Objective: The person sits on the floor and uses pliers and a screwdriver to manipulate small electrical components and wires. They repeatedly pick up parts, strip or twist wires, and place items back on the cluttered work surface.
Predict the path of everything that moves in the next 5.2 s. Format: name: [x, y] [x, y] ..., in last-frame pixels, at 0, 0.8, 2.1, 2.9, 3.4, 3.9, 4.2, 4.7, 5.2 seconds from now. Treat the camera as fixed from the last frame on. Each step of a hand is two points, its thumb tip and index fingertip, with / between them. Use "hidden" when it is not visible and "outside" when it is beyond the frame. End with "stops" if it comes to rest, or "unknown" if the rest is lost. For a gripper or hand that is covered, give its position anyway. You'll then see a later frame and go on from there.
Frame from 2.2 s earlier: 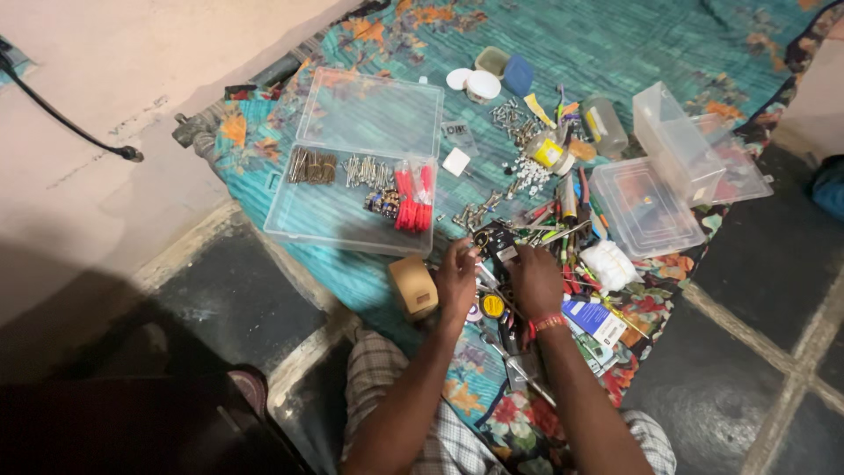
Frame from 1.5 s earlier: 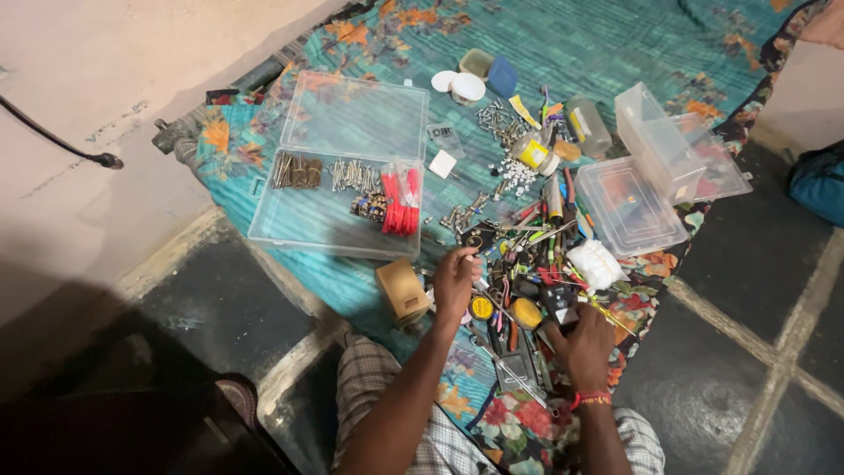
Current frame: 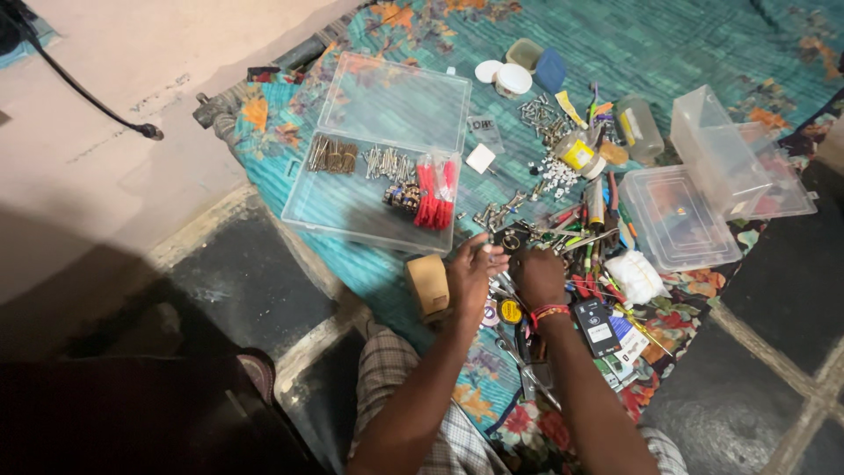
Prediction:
handful of small electrical components: [484, 253] [486, 260] [486, 264] [486, 262] [498, 272] [487, 269] [480, 268] [479, 267] [485, 273]
left hand: [485, 248]/[487, 236] [487, 252]/[491, 244] [477, 250]/[486, 247] [486, 255]/[488, 248] [491, 256]/[502, 256] [495, 262]/[510, 259] [467, 252]/[479, 246] [462, 248]/[476, 244] [483, 263]/[496, 263]
right hand: [517, 263]/[518, 259] [526, 255]/[520, 249] [530, 255]/[531, 253] [511, 259]/[514, 247] [542, 265]/[544, 257] [505, 284]/[512, 277] [519, 259]/[520, 254] [497, 252]/[502, 247] [497, 287]/[501, 280]

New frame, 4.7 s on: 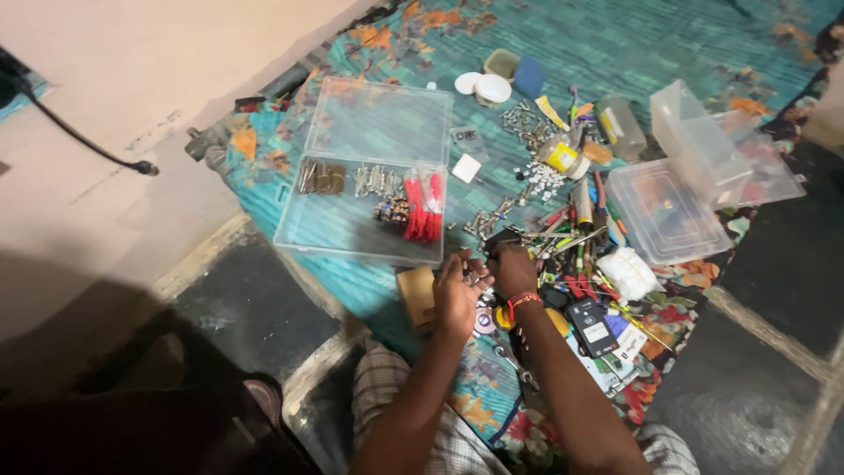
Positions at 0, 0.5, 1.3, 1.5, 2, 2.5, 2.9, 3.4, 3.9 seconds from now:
handful of small electrical components: [472, 276] [479, 281] [489, 289] [492, 289] [500, 299] [491, 295] [492, 293] [505, 299] [491, 290]
left hand: [454, 258]/[468, 253] [477, 272]/[490, 270] [470, 265]/[493, 278] [474, 265]/[495, 276] [491, 270]/[505, 283] [482, 268]/[496, 280] [484, 266]/[498, 279] [499, 273]/[513, 280] [482, 261]/[496, 275]
right hand: [490, 260]/[496, 254] [490, 295]/[493, 288] [552, 290]/[551, 283] [550, 291]/[552, 286] [521, 287]/[519, 283] [527, 346]/[526, 323] [531, 343]/[535, 315] [505, 315]/[513, 291] [518, 329]/[521, 302]

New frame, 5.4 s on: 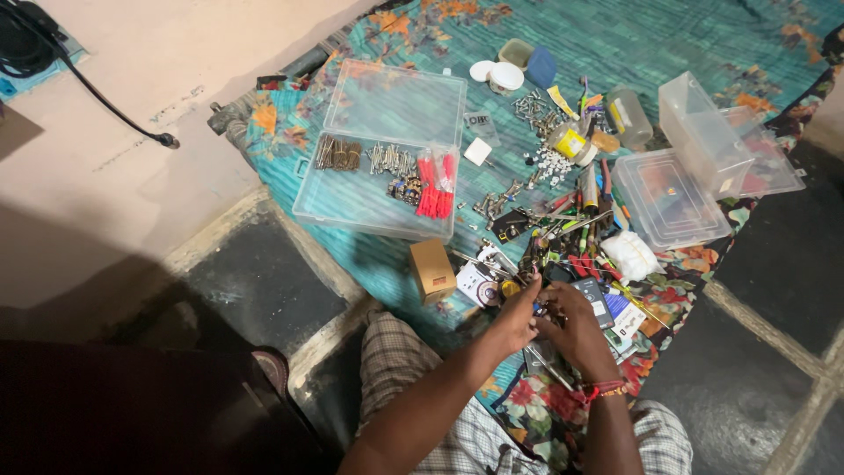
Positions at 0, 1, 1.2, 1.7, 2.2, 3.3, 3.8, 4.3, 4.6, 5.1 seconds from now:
small round tin with printed yellow lid: [510, 289] [510, 289] [510, 289] [510, 289] [510, 289] hidden [510, 288] [524, 306] [533, 318] [549, 338]
handful of small electrical components: [539, 307] hidden hidden [539, 307] hidden [538, 297] [480, 257] [489, 264] stops
left hand: [536, 276]/[551, 291] [542, 284]/[555, 293] [544, 283]/[556, 294] [534, 275]/[548, 290] [542, 281]/[556, 295] [541, 274]/[544, 279] [483, 232]/[480, 239] [491, 241]/[493, 245] [489, 241]/[492, 245] [478, 234]/[496, 246]
right hand: [536, 323]/[545, 297] [534, 322]/[541, 280] [535, 324]/[549, 278] [540, 321]/[553, 284] [545, 308]/[550, 299] [531, 309]/[547, 264] [503, 298]/[511, 267] [536, 324]/[538, 313] [503, 284]/[496, 273] [573, 277]/[575, 267]

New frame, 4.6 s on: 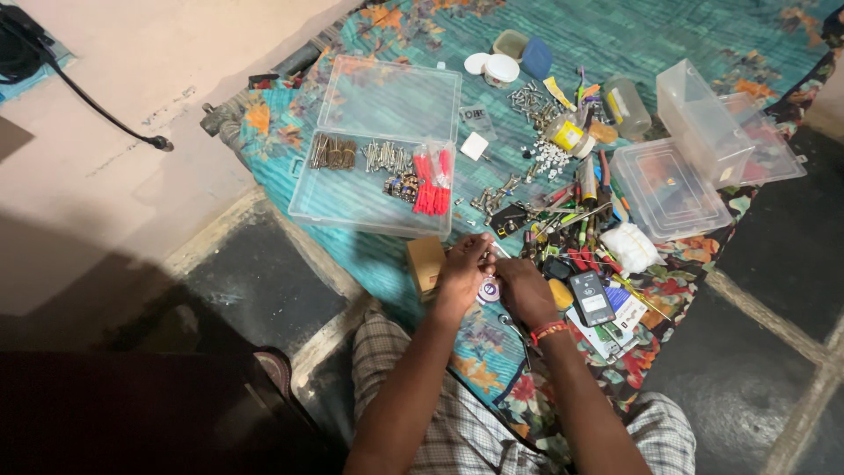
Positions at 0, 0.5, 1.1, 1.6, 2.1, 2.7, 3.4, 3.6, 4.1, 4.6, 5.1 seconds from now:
black phone battery with white label: [591, 298] [591, 298] [591, 298] [591, 298] [591, 298] [584, 290] hidden hidden hidden hidden [587, 345]
small round tin with printed yellow lid: [532, 314] [548, 332] stops
round mustard-yellow container: [559, 294] [559, 294] [559, 294] [559, 294] [559, 294] [559, 294] [555, 294] [562, 288] [545, 347] [543, 350] [541, 353]
handful of small electrical components: [484, 259] [485, 258] [518, 288] [519, 288] [537, 299] [530, 282] [511, 261] [504, 258] [498, 256] [498, 255] [505, 266]
left hand: [486, 237]/[488, 242] [474, 231]/[493, 242] [510, 258]/[521, 271] [513, 257]/[539, 267] [537, 276]/[547, 278] [531, 264]/[541, 262] [506, 241]/[513, 240] [501, 236]/[508, 237] [493, 233]/[499, 232] [493, 232]/[500, 231] [503, 241]/[511, 246]
right hand: [501, 281]/[493, 270] [571, 273]/[573, 262] [528, 278]/[531, 275] [519, 307]/[527, 265] [531, 309]/[553, 269] [570, 307]/[598, 277] [550, 313]/[561, 284] [565, 299]/[566, 288] [553, 342]/[554, 337] [555, 345]/[563, 334] [542, 362]/[550, 354]

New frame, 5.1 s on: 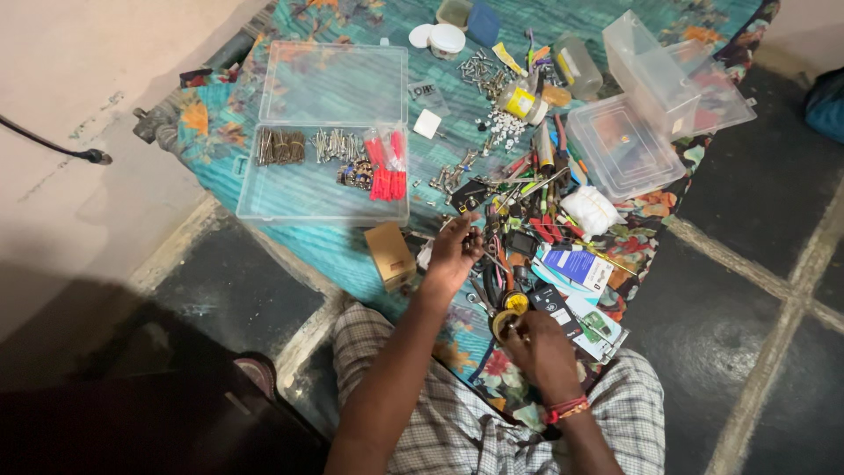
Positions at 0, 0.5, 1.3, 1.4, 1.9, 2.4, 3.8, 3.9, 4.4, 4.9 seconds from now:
handful of small electrical components: [471, 241] [505, 262] [485, 249] [483, 249] [486, 252] [500, 257] [497, 261] [498, 261] [504, 262] [505, 263]
left hand: [467, 217]/[475, 220] [497, 234]/[522, 244] [477, 220]/[493, 233] [475, 220]/[490, 233] [479, 222]/[494, 236] [488, 225]/[510, 240] [489, 231]/[512, 243] [492, 231]/[513, 236] [504, 241]/[508, 240] [511, 253]/[513, 240]
right hand: [512, 333]/[520, 325] [515, 267]/[519, 257] [523, 286]/[520, 276] [519, 286]/[518, 273] [522, 283]/[519, 274] [521, 265]/[525, 248] [489, 274]/[497, 232] [490, 275]/[498, 229] [494, 272]/[509, 221] [494, 274]/[520, 217]

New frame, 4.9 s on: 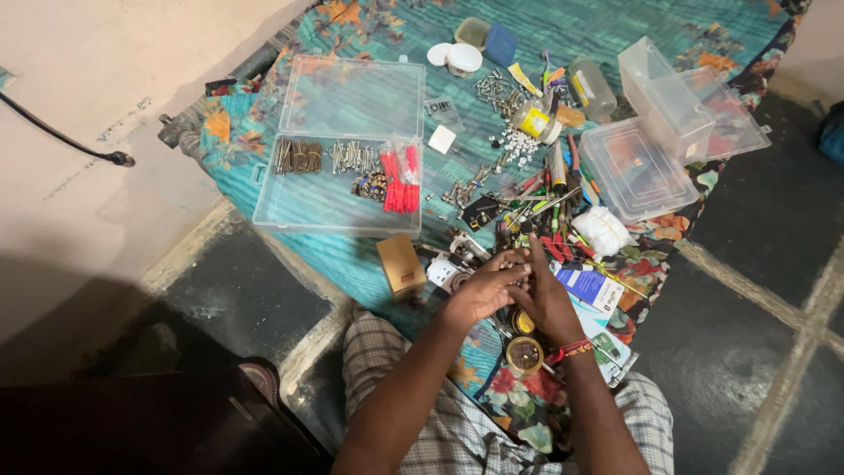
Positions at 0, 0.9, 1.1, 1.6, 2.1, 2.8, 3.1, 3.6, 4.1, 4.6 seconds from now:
handful of small electrical components: [518, 280] [482, 255] [474, 250] [479, 253] [480, 253] [519, 275] [522, 278] [497, 252] stops
red-handled pliers: [558, 247] [558, 247] [558, 247] [558, 247] [558, 247] [558, 247] [558, 247] [563, 239] [610, 246] [620, 254]
left hand: [525, 270]/[526, 257] [480, 243]/[480, 231] [476, 235]/[474, 228] [481, 237]/[479, 228] [482, 237]/[482, 230] [519, 259]/[521, 254] [523, 268]/[525, 257] [501, 244]/[501, 237] stops
right hand: [508, 291]/[535, 235] [520, 247]/[522, 219] [515, 224]/[511, 222] [506, 216]/[502, 205] [506, 209]/[506, 200] [533, 271]/[530, 251] [534, 274]/[533, 262] [549, 251]/[553, 233] [615, 250]/[621, 250] [640, 258]/[654, 247]

